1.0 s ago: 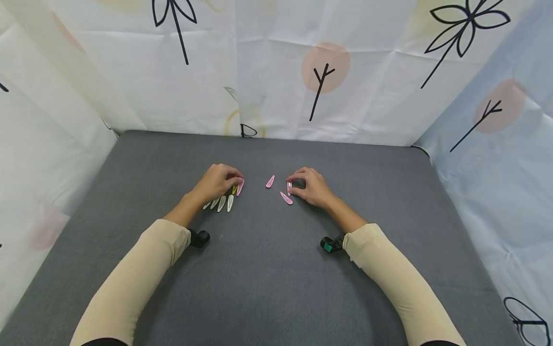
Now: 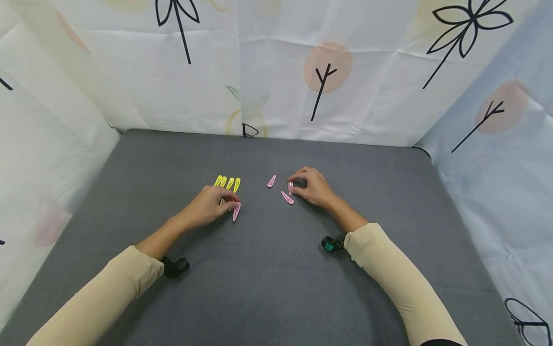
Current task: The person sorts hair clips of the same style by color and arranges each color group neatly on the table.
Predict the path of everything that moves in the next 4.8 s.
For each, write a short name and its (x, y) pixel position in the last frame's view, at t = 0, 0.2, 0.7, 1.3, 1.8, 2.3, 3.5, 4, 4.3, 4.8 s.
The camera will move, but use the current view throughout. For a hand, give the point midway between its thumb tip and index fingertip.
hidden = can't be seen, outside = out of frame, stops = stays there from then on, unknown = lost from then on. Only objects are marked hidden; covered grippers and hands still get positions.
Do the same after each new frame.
pink snap hair clip: (236, 211) (230, 215) (212, 218) (203, 219) stops
left hand: (237, 207) (231, 210) (214, 212) (203, 212) (204, 214) (217, 201) (267, 181) stops

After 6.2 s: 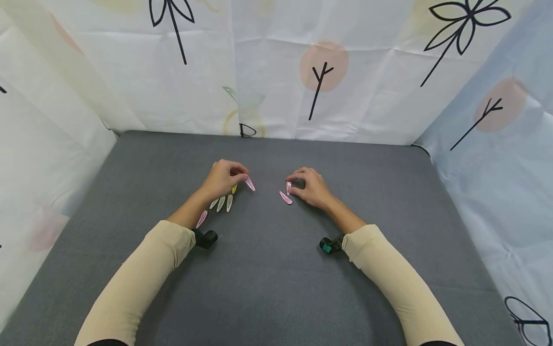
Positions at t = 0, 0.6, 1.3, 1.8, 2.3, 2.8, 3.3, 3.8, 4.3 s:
pink snap hair clip: (250, 184) (225, 204) (213, 219) (210, 221) (209, 221) (210, 220) (211, 215) stops
left hand: (246, 176) (222, 197) (213, 212) (212, 214) (212, 213) (211, 212) (218, 208) (257, 198) (280, 196)

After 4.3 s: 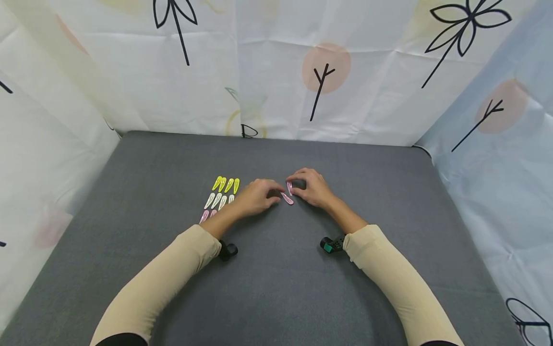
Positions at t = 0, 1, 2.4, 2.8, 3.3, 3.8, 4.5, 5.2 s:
pink snap hair clip: (288, 199) (287, 197) (280, 198) (279, 199) (278, 200) (278, 201) (258, 208) (226, 224)
left hand: (281, 196) (282, 196) (280, 196) (281, 193) (281, 194) (280, 195) (259, 202) (227, 218)

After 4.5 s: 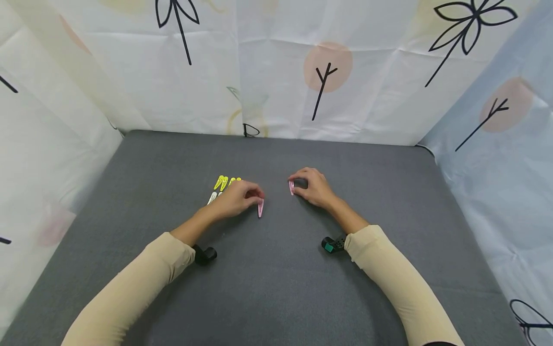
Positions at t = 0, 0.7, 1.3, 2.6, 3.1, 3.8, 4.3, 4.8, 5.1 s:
pink snap hair clip: (260, 208) (228, 224) (221, 223) stops
pink snap hair clip: (291, 187) (292, 188) (292, 188) (292, 187) (290, 193) (275, 198) (266, 204) (247, 214) (238, 217)
left hand: (261, 202) (229, 217) (222, 217) (208, 215) (203, 217) stops
right hand: (289, 185) (289, 185) (289, 185) (290, 186) (289, 188) (278, 194) (266, 199) (247, 209) (237, 212)

